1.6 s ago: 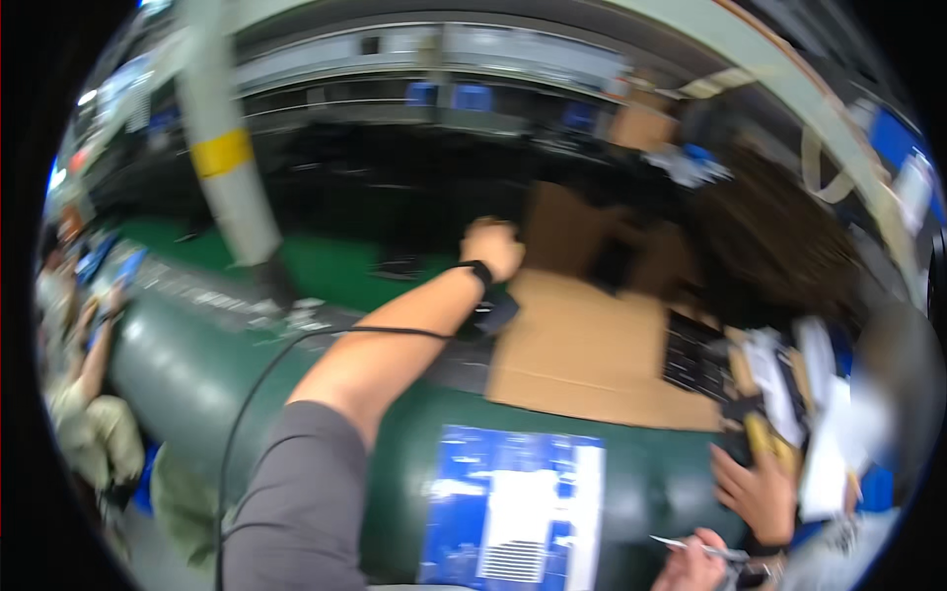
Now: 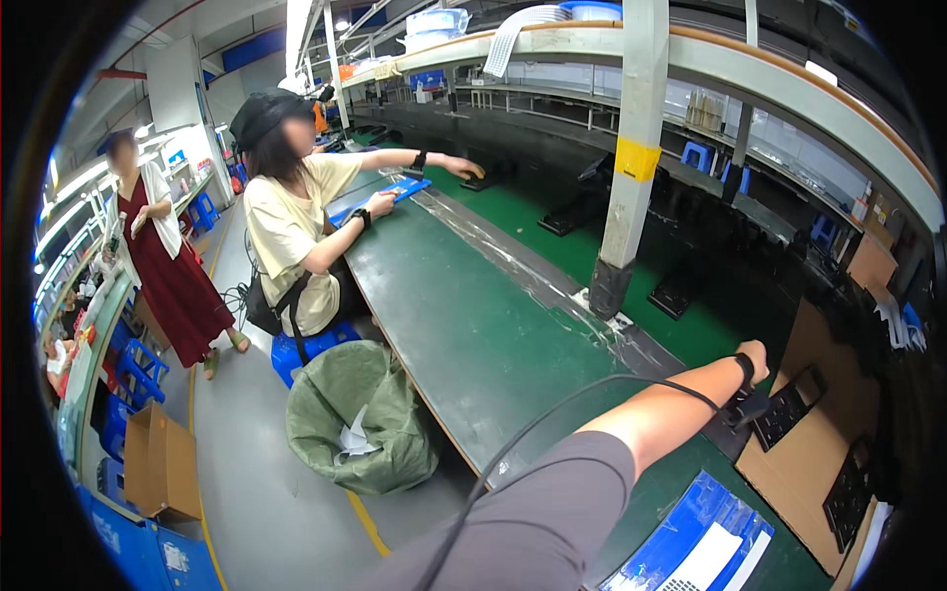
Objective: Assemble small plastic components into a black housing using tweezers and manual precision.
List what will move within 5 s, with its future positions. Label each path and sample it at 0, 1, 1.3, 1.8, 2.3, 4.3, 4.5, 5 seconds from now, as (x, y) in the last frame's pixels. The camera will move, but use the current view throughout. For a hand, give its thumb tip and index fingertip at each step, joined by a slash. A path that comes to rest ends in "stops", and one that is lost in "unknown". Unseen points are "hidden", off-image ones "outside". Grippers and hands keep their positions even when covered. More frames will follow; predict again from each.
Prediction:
metal tweezers: hidden outside outside (735, 590) (738, 568) outside (753, 561) (748, 550)
black plastic housing: (786, 409) (718, 476) (718, 492) (727, 509) (729, 507) (727, 497) (732, 511) (733, 510)
left hand: (767, 377)/(759, 374) (722, 450)/(729, 432) (718, 471)/(720, 451) (726, 503)/(729, 472) (723, 508)/(728, 475) (716, 484)/(725, 459) (721, 496)/(727, 476) unknown

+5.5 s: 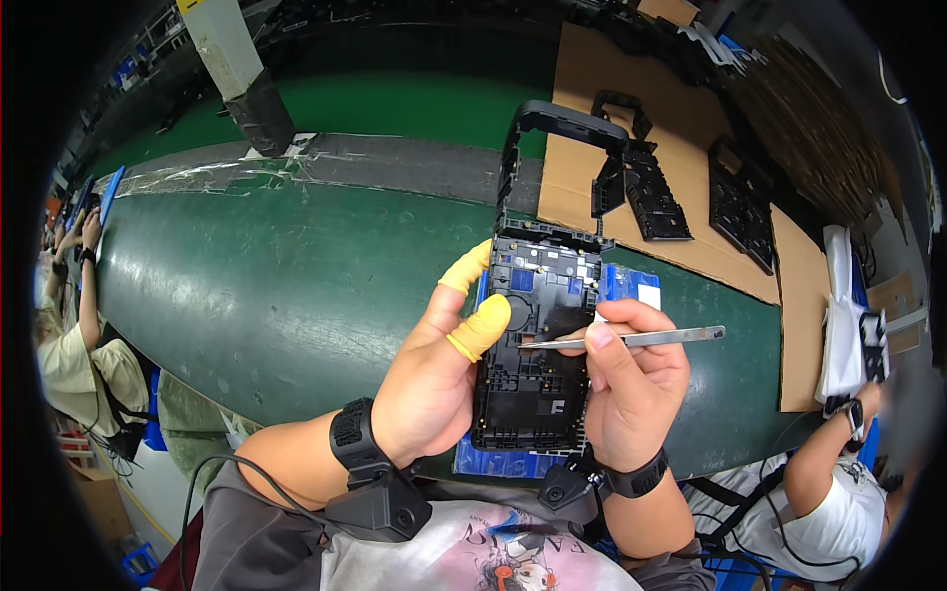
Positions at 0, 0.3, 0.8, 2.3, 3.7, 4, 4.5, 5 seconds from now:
metal tweezers: (623, 340) (629, 337) (740, 433) (651, 407) (613, 376) stops
black plastic housing: (543, 295) (541, 286) (453, 101) (333, 82) stops
black plastic housing: (647, 176) (647, 176) (647, 176) (495, 269) (536, 309) stops
left hand: (505, 294)/(513, 243) (513, 309)/(504, 243) (458, 70)/(437, 64) (466, 258)/(452, 205) (516, 302)/(508, 240) unknown
right hand: (600, 334)/(610, 304) (618, 328)/(622, 301) (738, 424)/(745, 409) (618, 401)/(628, 381) (591, 371)/(602, 342) stops

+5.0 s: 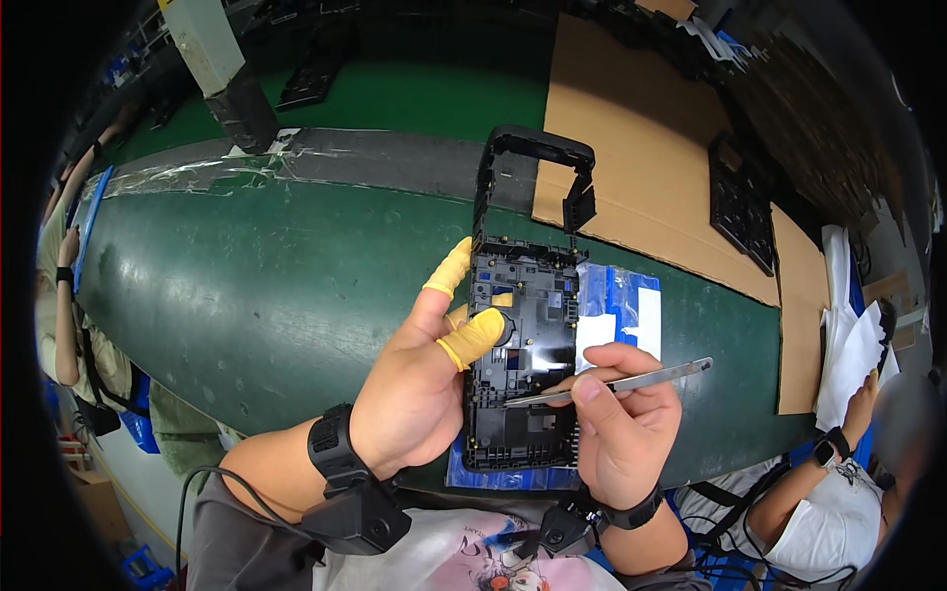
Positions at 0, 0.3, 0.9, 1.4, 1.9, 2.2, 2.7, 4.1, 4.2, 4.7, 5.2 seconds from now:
metal tweezers: (608, 386) (610, 385) (613, 387) (678, 400) (646, 418) (644, 421) (616, 362) (666, 361) (741, 387) (746, 467) (656, 415)
black plastic housing: (525, 316) (525, 315) (525, 314) (510, 289) (484, 272) (490, 285) (506, 311) (512, 320) (522, 286) (455, 82) (455, 82)
black plastic housing: hidden hidden (644, 186) (644, 186) (644, 186) (644, 186) (644, 186) (644, 186) (644, 186) (644, 186) (599, 142)
right hand: (583, 384)/(596, 348) (579, 385)/(592, 350) (579, 388)/(592, 351) (667, 395)/(680, 368) (615, 414)/(626, 394) (623, 416)/(635, 395) (598, 352)/(607, 319) (667, 354)/(673, 317) (747, 379)/(750, 346) (745, 460)/(753, 443) (622, 409)/(637, 388)

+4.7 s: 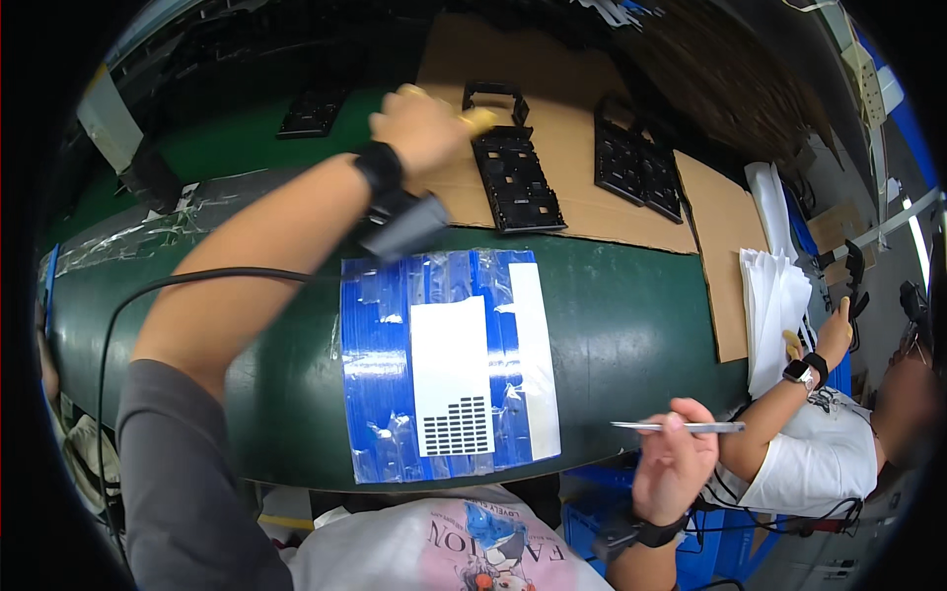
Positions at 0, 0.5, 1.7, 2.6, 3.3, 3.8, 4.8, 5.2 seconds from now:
metal tweezers: (678, 427) (547, 390) (497, 380) (481, 378) (512, 375) (550, 400) (474, 354) (476, 353)
black plastic housing: (512, 165) (427, 136) (371, 315) (341, 307) (359, 296) (340, 291) (359, 319) (364, 318)
left hand: (484, 120)/(439, 122) (413, 106)/(385, 87) (354, 325)/(368, 289) (340, 325)/(358, 284) (374, 398)/(342, 266) (300, 284)/(323, 261) (325, 314)/(361, 293) (323, 315)/(360, 293)
right hand: (673, 420)/(681, 399) (509, 389)/(520, 366) (471, 386)/(487, 348) (457, 380)/(472, 343) (511, 366)/(524, 334) (518, 397)/(530, 376) (449, 351)/(461, 314) (454, 348)/(467, 315)

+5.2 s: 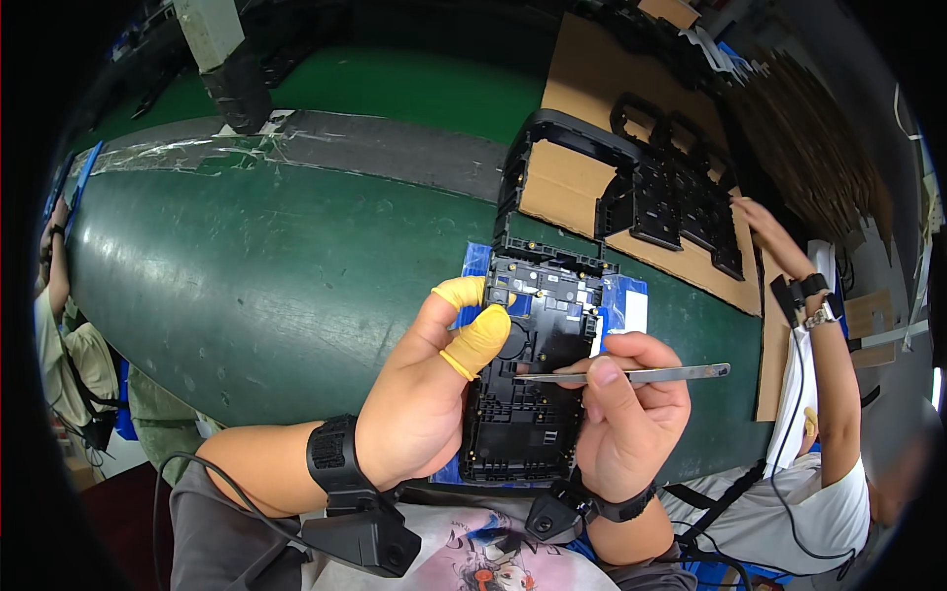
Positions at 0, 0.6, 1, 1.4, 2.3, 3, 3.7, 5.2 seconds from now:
metal tweezers: (623, 375) (731, 425) (722, 506) (671, 444) (668, 416) (631, 422) (635, 423) (629, 370)
black plastic housing: (542, 321) (614, 207) (501, 81) (403, 78) (403, 78) (403, 78) (403, 78) hidden
black plastic housing: (648, 180) (648, 180) (648, 180) (624, 165) (597, 339) (591, 339) (585, 339) (571, 333)
left hand: (495, 306)/(514, 287) (528, 182)/(542, 156) (523, 72)/(484, 47) (605, 129)/(582, 106) (532, 312)/(528, 270) unknown
right hand: (605, 367)/(619, 337) (732, 422)/(737, 400) (725, 498)/(732, 489) (653, 438)/(676, 408) (654, 413)/(668, 384) (612, 418)/(638, 380) (612, 418)/(637, 382) (605, 363)/(625, 330)

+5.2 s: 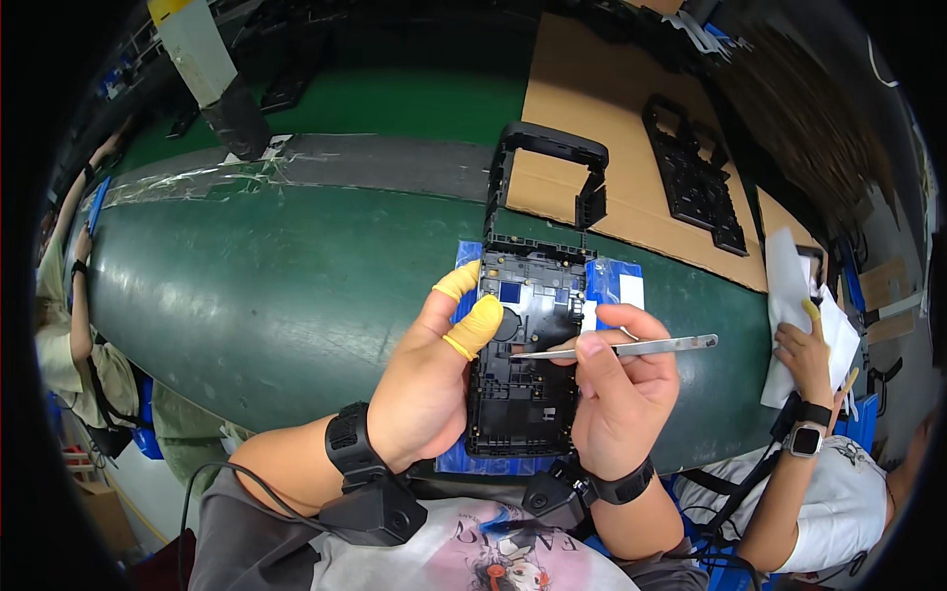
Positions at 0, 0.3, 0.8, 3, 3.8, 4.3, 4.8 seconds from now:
metal tweezers: (616, 349) (613, 347) (613, 348) (723, 445) (646, 402) (669, 405) (621, 379)
black plastic housing: (531, 307) (528, 305) hidden (412, 71) stops
black plastic housing: (679, 165) (679, 165) (679, 165) (637, 138) (522, 272) (540, 295) (543, 307)
right hand: (590, 343)/(609, 310) (585, 340)/(604, 307) (586, 341)/(601, 310) (712, 437)/(726, 424) (620, 398)/(632, 380) (657, 400)/(675, 374) (597, 373)/(613, 344)

